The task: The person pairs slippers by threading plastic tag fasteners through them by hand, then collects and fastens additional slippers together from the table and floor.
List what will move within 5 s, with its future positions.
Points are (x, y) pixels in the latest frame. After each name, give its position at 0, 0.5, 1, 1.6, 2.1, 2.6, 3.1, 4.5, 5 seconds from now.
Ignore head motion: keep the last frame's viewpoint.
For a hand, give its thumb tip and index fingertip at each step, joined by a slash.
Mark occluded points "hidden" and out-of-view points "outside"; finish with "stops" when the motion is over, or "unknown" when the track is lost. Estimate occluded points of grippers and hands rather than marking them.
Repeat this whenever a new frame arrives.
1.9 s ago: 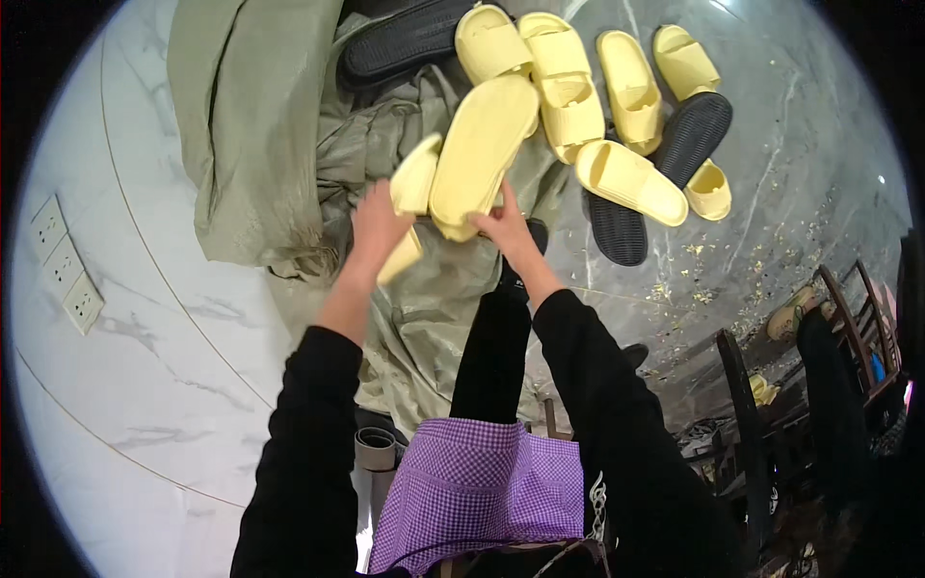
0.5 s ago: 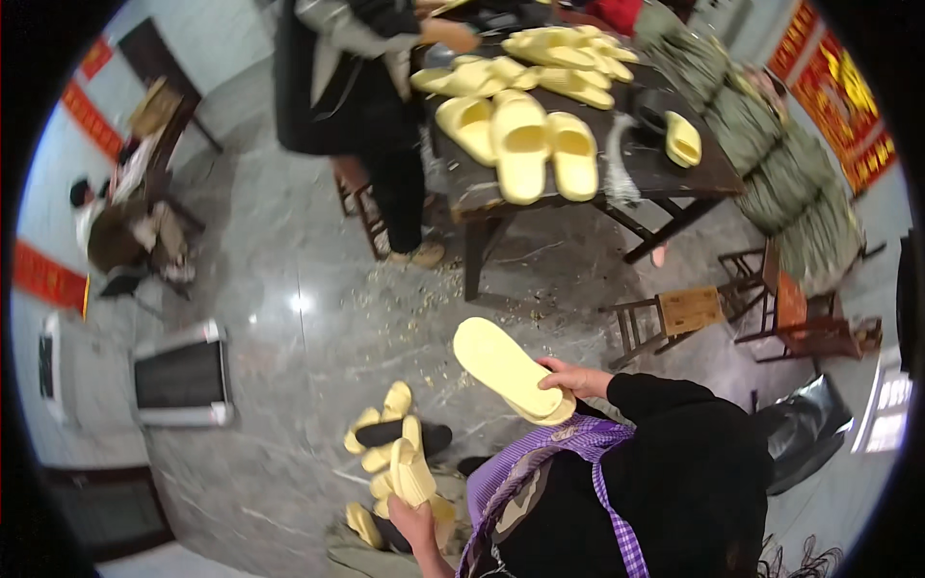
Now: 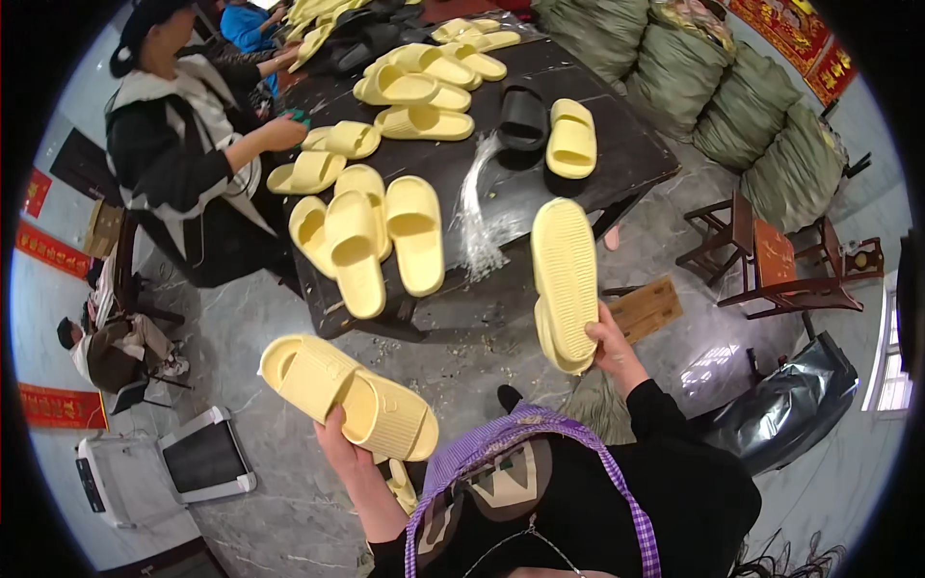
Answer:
yellow slide slipper: (376, 413) (417, 299) (524, 181) (520, 111) (521, 162) (559, 184) (579, 180) (575, 163) (575, 163)
yellow slide slipper: (318, 380) (375, 242) (498, 136) (491, 81) (477, 124) (513, 146) (541, 134) stops
nested pair of yellow slippers: (565, 285) (638, 237) (628, 163) (583, 86) (609, 99) stops
left hand: (339, 409)/(326, 392) (375, 269)/(388, 259) (499, 146)/(502, 145) (498, 85)/(499, 89) (484, 131)/(487, 132) (522, 153)/(522, 155) (551, 144)/(545, 145) (415, 257)/(411, 250) (423, 255)/(421, 248)
right hand: (585, 330)/(580, 301) (644, 271)/(653, 256) (643, 181)/(650, 169) (602, 96)/(603, 86) (631, 135)/(630, 104) (605, 146)/(601, 129) (598, 158)/(586, 147) (607, 303)/(606, 296) (600, 371)/(595, 363)

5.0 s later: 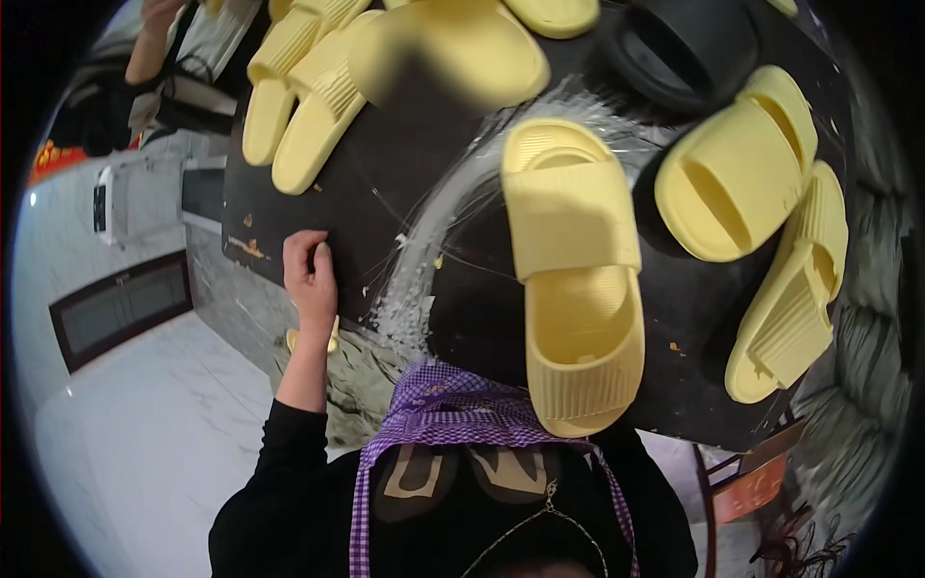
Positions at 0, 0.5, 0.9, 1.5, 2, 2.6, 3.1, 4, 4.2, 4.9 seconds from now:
yellow slide slipper: (581, 325) (581, 325) (581, 325) hidden hidden (568, 387) (603, 407) (511, 366) (504, 344) (487, 340)
yellow slide slipper: (569, 214) (569, 214) (569, 214) hidden hidden (542, 340) (602, 393) (597, 325) (567, 350) (555, 412)
left hand: (317, 248)/(319, 238) (323, 236)/(321, 226) (357, 566)/(279, 568) unknown
right hand: (517, 394)/(524, 382) (668, 432)/(674, 422) (735, 386)/(734, 384) (819, 545)/(826, 549) (551, 454)/(516, 446) (566, 378)/(569, 343) (626, 387)/(618, 359) (516, 360)/(505, 320) (580, 315)/(580, 268) (661, 286)/(649, 239)

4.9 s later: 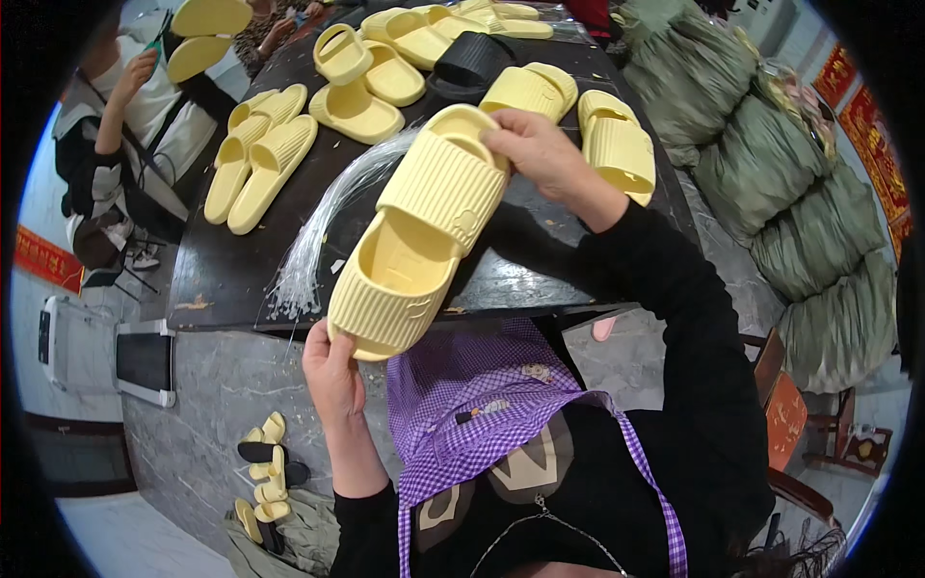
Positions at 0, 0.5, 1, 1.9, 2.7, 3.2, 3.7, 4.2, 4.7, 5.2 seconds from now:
yellow slide slipper: (402, 269) (390, 296) (410, 255) stops
yellow slide slipper: (444, 185) (520, 174) (491, 230) stops
clear plastic tag fastener: hidden hidden hidden (297, 218) (230, 188) (276, 178) (361, 190) (361, 216) (312, 257) (451, 227)
left hand: (342, 333)/(337, 316) (291, 243)/(296, 231) (332, 137)/(324, 139) (300, 200)/(295, 213) (216, 179)/(226, 182) (267, 171)/(278, 183) (343, 193)/(346, 200) (351, 219)/(353, 219) (307, 267)/(307, 263) (436, 237)/(443, 228)
right hand: (480, 139)/(469, 138) (505, 72)/(492, 64) (479, 113)/(471, 98) (495, 168)/(484, 157) (488, 170)/(478, 160) (509, 162)/(494, 150) (411, 165)/(379, 131) (379, 206)/(364, 204) (501, 112)/(487, 132) (457, 174)/(455, 188)

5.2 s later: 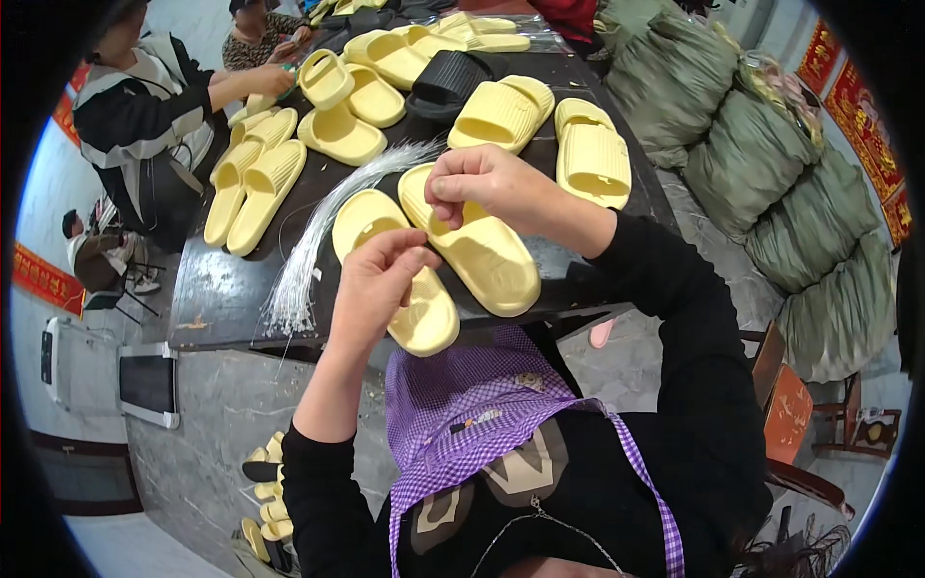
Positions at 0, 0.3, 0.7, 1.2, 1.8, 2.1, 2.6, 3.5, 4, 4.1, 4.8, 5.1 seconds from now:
clear plastic tag fastener: (431, 238) (442, 233) (427, 272) (407, 333) (464, 317) (475, 301) (461, 256) (453, 248) (459, 227) (463, 222) (458, 224) hidden
left hand: (417, 250)/(425, 241) (432, 248)/(439, 243) (415, 289)/(428, 286) (360, 356)/(369, 349) (428, 334)/(442, 329) (451, 315)/(462, 310) (450, 258)/(458, 259) (449, 258)/(457, 257) (453, 231)/(465, 230) (454, 226)/(466, 225) (452, 227)/(464, 222) (460, 228)/(472, 218)
right hand: (432, 187)/(432, 201) (447, 188)/(445, 202) (466, 162)/(456, 174) (510, 201)/(495, 199) (506, 267)/(491, 253) (508, 257)/(496, 244) (473, 228)/(476, 223) (471, 232)/(475, 227) (478, 213)/(467, 203) (473, 175)/(455, 165) (412, 183)/(427, 185) (444, 179)/(446, 180)

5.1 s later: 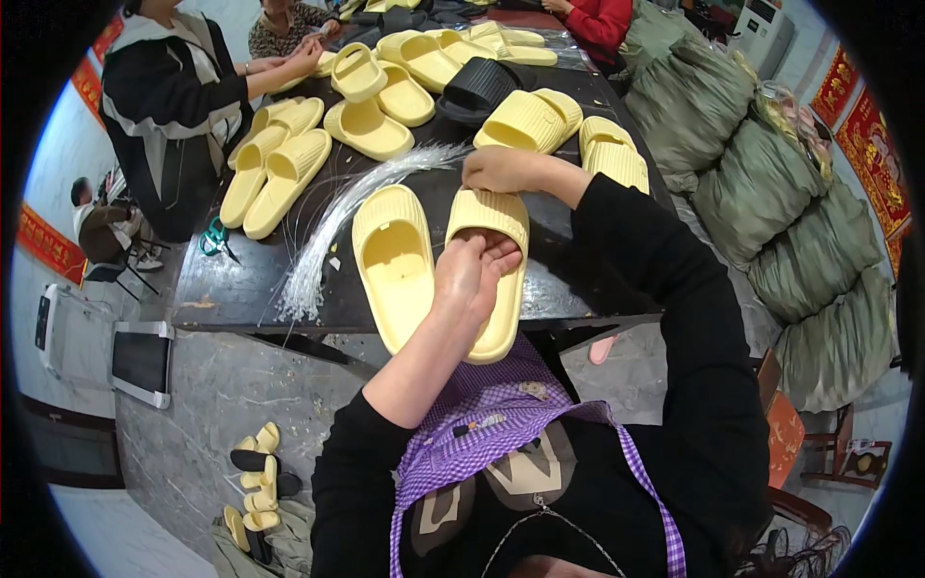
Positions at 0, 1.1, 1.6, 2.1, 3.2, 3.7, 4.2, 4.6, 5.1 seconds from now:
yellow slide slipper: (486, 264) (487, 275) (484, 290) (483, 294) (473, 284) (475, 274) (467, 294) (464, 295) (454, 294)
clear plastic tag fastener: hidden hidden (444, 271) (447, 275) (426, 223) hidden hidden hidden hidden
left hand: (480, 232)/(492, 225) (500, 244)/(512, 244) (421, 271)/(435, 275) (433, 282)/(440, 291) (406, 236)/(411, 242) (405, 235)/(411, 242) (403, 255)/(411, 269) (410, 247)/(415, 261) (404, 255)/(408, 274)
right hand: (466, 184)/(467, 186) (482, 204)/(479, 210) (475, 191)/(466, 163) (466, 194)/(462, 171) (441, 193)/(434, 187) (413, 181)/(414, 183) (421, 202)/(427, 208) (416, 200)/(419, 203) (419, 193)/(418, 189)

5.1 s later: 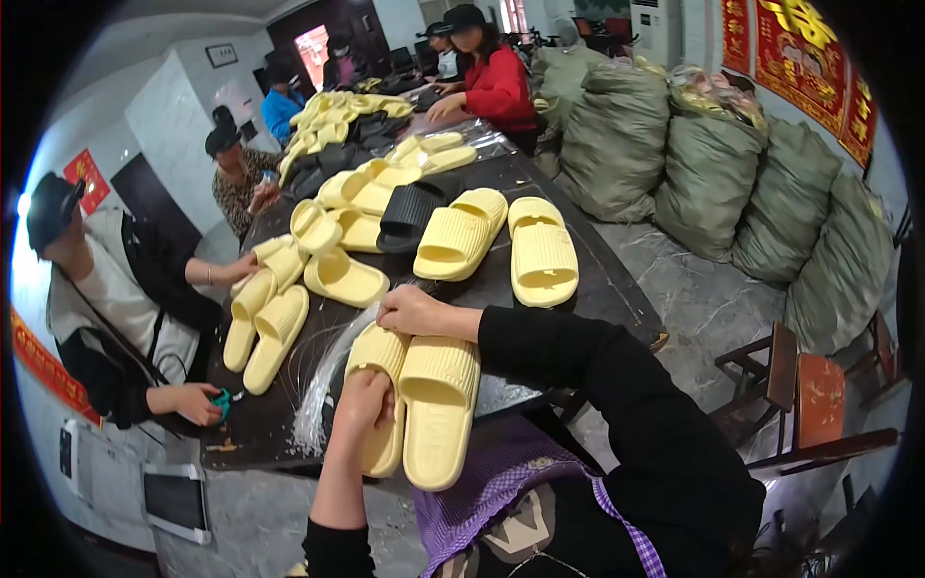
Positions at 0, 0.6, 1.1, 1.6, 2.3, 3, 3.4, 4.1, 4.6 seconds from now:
left hand: (382, 379)/(389, 394) (391, 323)/(395, 317) (396, 327)/(397, 328) (399, 314)/(401, 313) (399, 312)/(401, 310) (401, 316)/(401, 314) (402, 318)/(402, 316) (403, 320)/(404, 318) (380, 315)/(379, 311)
right hand: (382, 322)/(380, 318) (393, 315)/(392, 311) (398, 318)/(397, 315) (414, 308)/(414, 310) stops

